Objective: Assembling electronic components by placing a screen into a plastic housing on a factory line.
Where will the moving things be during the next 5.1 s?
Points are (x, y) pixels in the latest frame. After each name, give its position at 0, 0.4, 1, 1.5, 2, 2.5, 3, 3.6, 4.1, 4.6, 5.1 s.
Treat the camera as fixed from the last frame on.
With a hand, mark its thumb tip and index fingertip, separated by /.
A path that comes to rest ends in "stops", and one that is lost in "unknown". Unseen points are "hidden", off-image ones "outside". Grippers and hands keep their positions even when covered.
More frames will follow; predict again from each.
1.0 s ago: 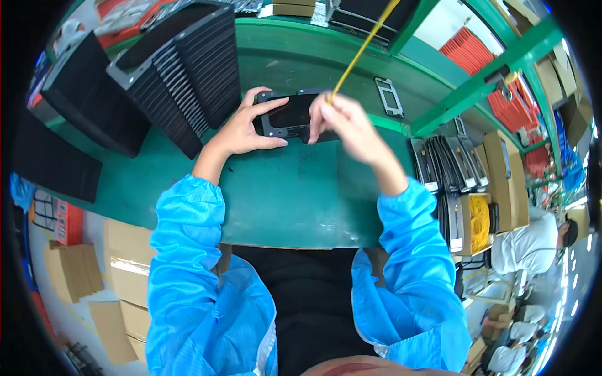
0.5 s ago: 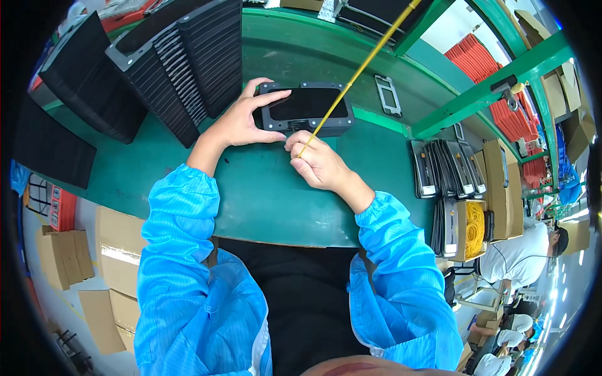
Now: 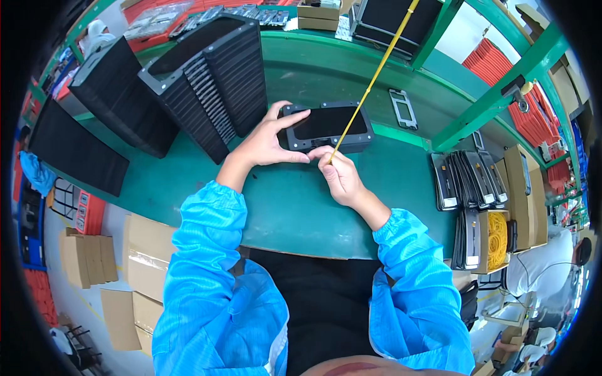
black screen in dark plastic housing: (327, 122) (325, 123) (321, 117) (318, 117) (184, 29) (192, 40) stops
yellow hanging cord tool: (373, 80) (364, 81) (341, 62) (339, 46) (329, 46) (359, 53) (482, 67) stops
silver metal frame plate: (403, 108) (403, 108) (403, 108) (403, 108) (403, 108) (403, 108) (403, 108) (367, 92) (389, 91) (332, 125) (332, 126)
left hand: (303, 156)/(309, 111) (301, 154)/(308, 114) (298, 146)/(304, 111) (298, 151)/(301, 109) (157, 62)/(147, 26) (316, 152)/(319, 107) (311, 153)/(304, 98) (302, 161)/(307, 100) (308, 159)/(306, 92) (307, 156)/(297, 87) (303, 157)/(304, 116)
right hand: (324, 166)/(325, 171) (321, 170)/(322, 174) (329, 151)/(320, 164) (332, 147)/(322, 160) (329, 149)/(317, 162) (349, 133)/(341, 147) (395, 117)/(390, 120) (369, 93)/(369, 88) (399, 91)/(404, 94) (345, 124)/(355, 126) (333, 136)/(341, 135)

